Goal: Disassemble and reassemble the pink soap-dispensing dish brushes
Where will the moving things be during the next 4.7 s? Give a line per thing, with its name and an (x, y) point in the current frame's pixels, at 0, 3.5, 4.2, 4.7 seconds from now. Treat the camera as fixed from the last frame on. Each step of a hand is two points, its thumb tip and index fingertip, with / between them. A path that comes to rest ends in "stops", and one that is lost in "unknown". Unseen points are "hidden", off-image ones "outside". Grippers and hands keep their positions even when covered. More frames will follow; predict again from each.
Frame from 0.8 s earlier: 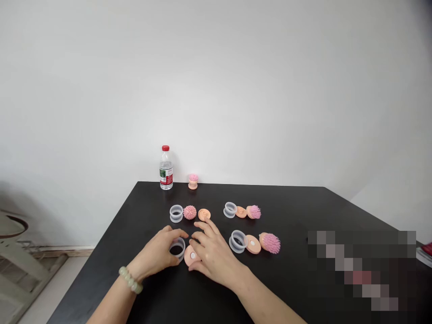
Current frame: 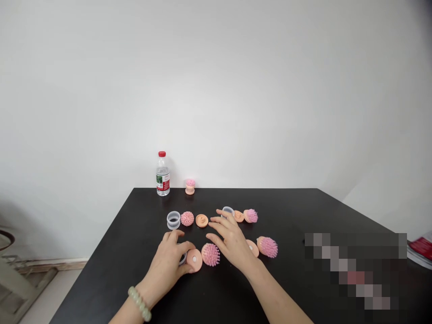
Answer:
pink bristle brush head: (190, 183) (191, 249) (197, 245) (208, 231)
clear plastic soap reservoir: (190, 188) (176, 251) (183, 246) (162, 224)
peach round cap: (190, 192) hidden hidden (160, 231)
left hand: (190, 267)/(196, 253) (200, 262)/(185, 247) (186, 250)/(187, 245) (169, 231)/(166, 218)
right hand: (209, 234)/(205, 226) (190, 265)/(188, 243) (190, 263)/(188, 235) (201, 244)/(202, 224)

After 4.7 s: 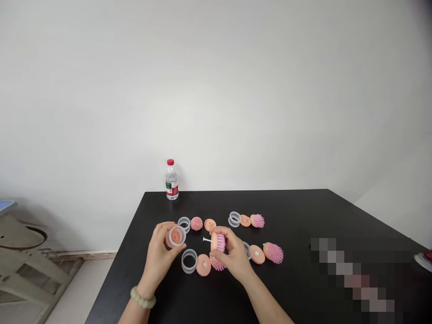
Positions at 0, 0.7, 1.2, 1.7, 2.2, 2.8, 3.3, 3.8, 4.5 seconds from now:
pink bristle brush head: (218, 242) (181, 261) (152, 274) (152, 274) (152, 274) (152, 274) (152, 274) (152, 274) hidden
clear plastic soap reservoir: (176, 236) (143, 248) (141, 244) (152, 256) (159, 262) (157, 262) (155, 269) (126, 248) (125, 267)
peach round cap: (173, 238) (140, 251) (140, 249) (162, 260) (169, 261) (168, 261) (165, 272) (170, 252) (135, 272)
left hand: (182, 240)/(179, 227) (145, 253)/(147, 237) (147, 248)/(141, 235) (153, 264)/(155, 242) (163, 273)/(162, 251) (162, 268)/(162, 251) (158, 270)/(161, 260) (132, 244)/(124, 239) (114, 283)/(132, 254)
right hand: (212, 252)/(212, 234) (167, 275)/(162, 271) (154, 291)/(147, 265) (152, 283)/(161, 252) (171, 268)/(162, 252) (159, 281)/(166, 244) (145, 303)/(161, 248) (163, 262)/(167, 234) (126, 289)/(138, 264)

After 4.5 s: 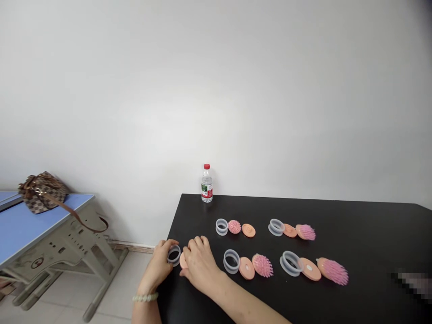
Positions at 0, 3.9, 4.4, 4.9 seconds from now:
pink bristle brush head: (306, 232) (306, 232) (307, 225) (335, 235)
right hand: (178, 273)/(185, 254) (315, 239)/(308, 222) (299, 224)/(300, 219) (324, 231)/(337, 223)

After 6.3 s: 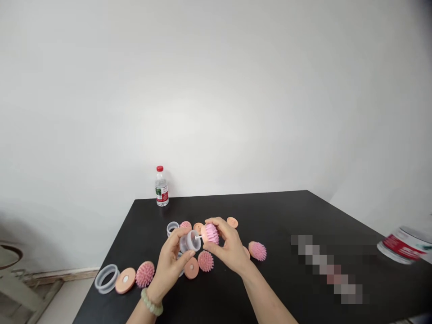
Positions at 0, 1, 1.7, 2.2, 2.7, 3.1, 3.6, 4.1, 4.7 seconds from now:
pink bristle brush head: (210, 234) (202, 253) (200, 257) (206, 247) (204, 245) (202, 244) (201, 243) (200, 244) (205, 259)
clear plastic soap reservoir: (191, 241) (187, 254) (189, 260) (192, 250) (191, 250) (190, 248) (190, 249) (190, 249) (197, 256)
left hand: (193, 248)/(190, 231) (195, 261)/(194, 245) (188, 246)/(193, 259) (195, 254)/(195, 243) (197, 255)/(191, 239) (196, 254)/(189, 239) (196, 253)/(188, 239) (196, 254)/(188, 240) (191, 263)/(202, 268)
right hand: (202, 244)/(205, 225) (192, 270)/(194, 245) (197, 261)/(192, 269) (195, 260)/(198, 239) (195, 258)/(197, 233) (196, 259)/(198, 226) (195, 257)/(198, 226) (196, 261)/(197, 229) (199, 238)/(202, 257)

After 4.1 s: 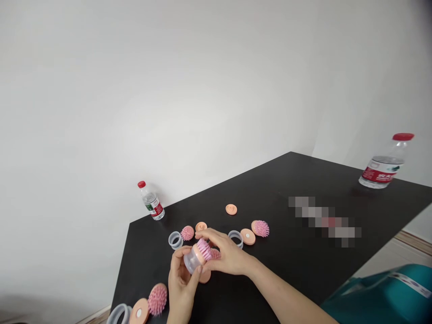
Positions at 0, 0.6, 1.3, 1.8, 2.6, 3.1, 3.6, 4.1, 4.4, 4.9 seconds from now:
pink bristle brush head: (202, 250) (211, 264) (204, 253) (199, 254) (186, 262) (176, 265) (179, 266) (178, 265) (182, 268) (183, 271)
clear plastic soap reservoir: (192, 261) (202, 265) (196, 266) (193, 268) (199, 261) (189, 258) (190, 261) (191, 257) (193, 261) (194, 263)
peach round cap: (231, 209) (231, 209) (231, 209) (228, 211) (224, 215) (203, 249) (203, 255) (209, 249) (203, 255) (203, 258)
left hand: (200, 264)/(189, 250) (199, 273)/(209, 276) (201, 268)/(195, 259) (203, 263)/(192, 251) (199, 269)/(184, 249) (188, 266)/(182, 250) (193, 269)/(185, 251) (192, 265)/(184, 252) (200, 269)/(189, 255) (203, 268)/(190, 258)
right hand: (202, 270)/(194, 236) (199, 244)/(209, 261) (202, 274)/(197, 250) (219, 225)/(213, 214) (227, 220)/(218, 212) (202, 259)/(202, 243) (205, 268)/(193, 239) (202, 257)/(196, 239) (202, 276)/(191, 247) (202, 276)/(190, 244)

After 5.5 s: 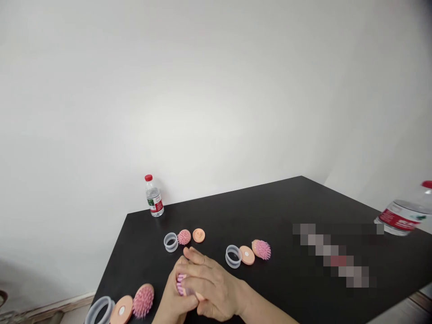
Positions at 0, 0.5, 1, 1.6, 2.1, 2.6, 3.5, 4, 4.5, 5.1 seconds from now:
pink bristle brush head: (182, 283) (175, 272) (175, 278) (175, 274) (183, 280) (182, 272) (230, 189) (232, 186) (227, 187) (227, 187)
clear plastic soap reservoir: (188, 269) (187, 267) (187, 272) (187, 271) (193, 270) (192, 266) (230, 194) (231, 190) (228, 192) (228, 192)
peach round cap: (197, 265) (196, 263) (197, 270) (197, 269) (201, 263) (199, 261) (231, 198) (230, 193) stops
pink bristle brush head: (184, 237) (184, 237) (184, 237) (184, 237) (184, 237) (184, 237) (184, 237) (184, 237) (184, 237) (182, 228)
left hand: (201, 293)/(193, 269) (196, 274)/(182, 260) (198, 279)/(188, 271) (196, 282)/(187, 273) (202, 281)/(190, 266) (196, 274)/(185, 257) unknown
right hand: (196, 317)/(178, 281) (197, 283)/(189, 247) (200, 292)/(189, 262) (200, 299)/(192, 256) (194, 270)/(202, 268) (196, 274)/(193, 253) (228, 193)/(230, 191) (232, 191)/(236, 189) (197, 224)/(194, 212) (184, 236)/(175, 227)

